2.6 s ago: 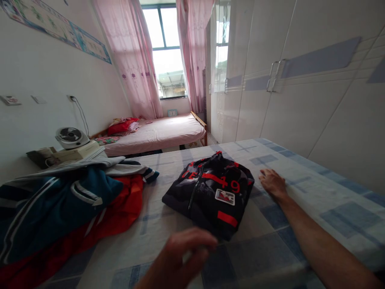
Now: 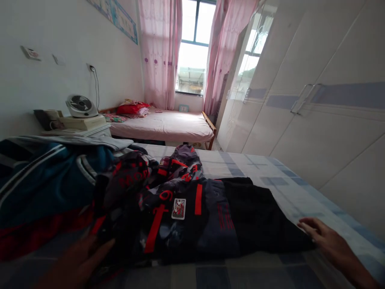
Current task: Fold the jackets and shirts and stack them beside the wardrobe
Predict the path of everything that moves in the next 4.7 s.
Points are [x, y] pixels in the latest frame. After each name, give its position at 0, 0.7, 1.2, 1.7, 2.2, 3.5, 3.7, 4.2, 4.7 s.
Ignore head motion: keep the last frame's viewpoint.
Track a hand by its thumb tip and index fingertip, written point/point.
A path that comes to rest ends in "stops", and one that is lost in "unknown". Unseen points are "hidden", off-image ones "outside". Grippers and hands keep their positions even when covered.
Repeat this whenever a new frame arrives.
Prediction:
black hooded jacket with red print: [192, 213] [193, 215] [196, 214] [199, 229] [246, 138] [231, 175] [230, 179] [201, 139] [209, 229]
left hand: [112, 237]/[109, 251] [113, 214]/[113, 197] unknown
right hand: [302, 221]/[301, 224] [255, 191]/[253, 182] [282, 186]/[278, 182] [271, 214]/[269, 217] [369, 157]/[372, 151] unknown

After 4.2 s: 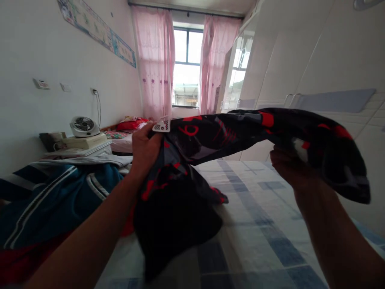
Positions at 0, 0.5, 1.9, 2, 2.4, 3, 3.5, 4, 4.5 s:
black hooded jacket with red print: [196, 153] [210, 237] [209, 235] [213, 230] [206, 205] [205, 211] [211, 213] [224, 221] [224, 223]
left hand: [168, 135]/[170, 129] [158, 225]/[162, 213] [162, 215]/[165, 214] [163, 206]/[166, 205] [172, 164]/[171, 158] [167, 189]/[158, 188] [166, 223]/[173, 203] [169, 215]/[170, 206] [170, 183]/[170, 188]
right hand: [302, 139]/[282, 153] [315, 205]/[312, 200] [238, 201]/[234, 205] [243, 190]/[237, 191] [246, 159]/[249, 154] [266, 201]/[272, 198] [285, 196]/[284, 195] [307, 198]/[304, 193] [258, 184]/[258, 189]

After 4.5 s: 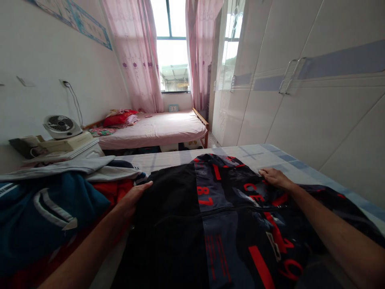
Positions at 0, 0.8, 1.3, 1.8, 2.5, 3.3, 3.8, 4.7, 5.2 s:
black hooded jacket with red print: [223, 221] [209, 150] [202, 187] [205, 198] [207, 197] [211, 198] [207, 197] [211, 199] [216, 195]
left hand: [156, 184]/[157, 189] [143, 103]/[144, 105] [142, 196]/[141, 191] [133, 225]/[139, 212] [153, 187]/[149, 188] [150, 187]/[149, 186] [146, 183]/[146, 177] [212, 156]/[210, 159] [203, 158]/[202, 156]
right hand: [259, 171]/[258, 177] [272, 104]/[268, 107] [272, 179]/[269, 180] [289, 199]/[282, 190] [263, 199]/[259, 191] [263, 201]/[258, 195] [263, 201]/[256, 195] [274, 204]/[267, 202] [274, 205]/[267, 203]

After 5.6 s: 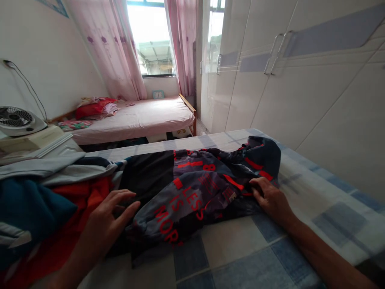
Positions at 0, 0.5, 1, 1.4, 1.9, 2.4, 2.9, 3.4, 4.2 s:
black hooded jacket with red print: [189, 193] [182, 191] [189, 190] [188, 195] [187, 190] [180, 200] [178, 200] [185, 191] [187, 196]
left hand: [142, 205]/[140, 198] [130, 196]/[131, 189] [141, 207]/[146, 198] [145, 161]/[147, 154] [143, 165]/[148, 150] [133, 169]/[139, 168] [126, 185]/[131, 179] [131, 162]/[133, 160] [165, 185]/[166, 167]
right hand: [253, 188]/[249, 184] [247, 186]/[243, 184] [242, 190]/[237, 191] [212, 146]/[212, 147] [211, 144]/[209, 144] [215, 168]/[214, 175] [189, 159]/[188, 161] [231, 104]/[226, 103] [227, 150]/[219, 146]

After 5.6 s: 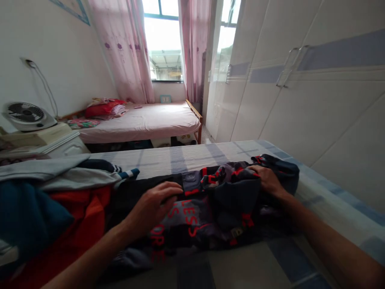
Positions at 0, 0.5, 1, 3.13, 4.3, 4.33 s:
black hooded jacket with red print: [202, 210] [194, 212] [198, 209] [210, 213] [197, 209] [197, 209]
left hand: [175, 200]/[183, 195] [128, 206]/[139, 199] [131, 206]/[144, 195] [174, 238]/[186, 213] [135, 194]/[146, 183] [135, 194]/[146, 182]

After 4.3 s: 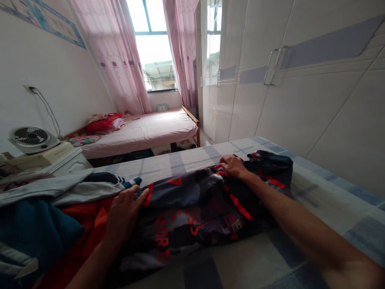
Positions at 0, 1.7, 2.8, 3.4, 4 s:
black hooded jacket with red print: [199, 210] [203, 210] [201, 211] [207, 205] [229, 206]
left hand: [138, 202]/[148, 190] [166, 218]/[166, 199] [178, 212]/[179, 197] [206, 216]/[203, 198] [237, 195]/[227, 179]
right hand: [221, 163]/[220, 164] [281, 164]/[278, 157] unknown

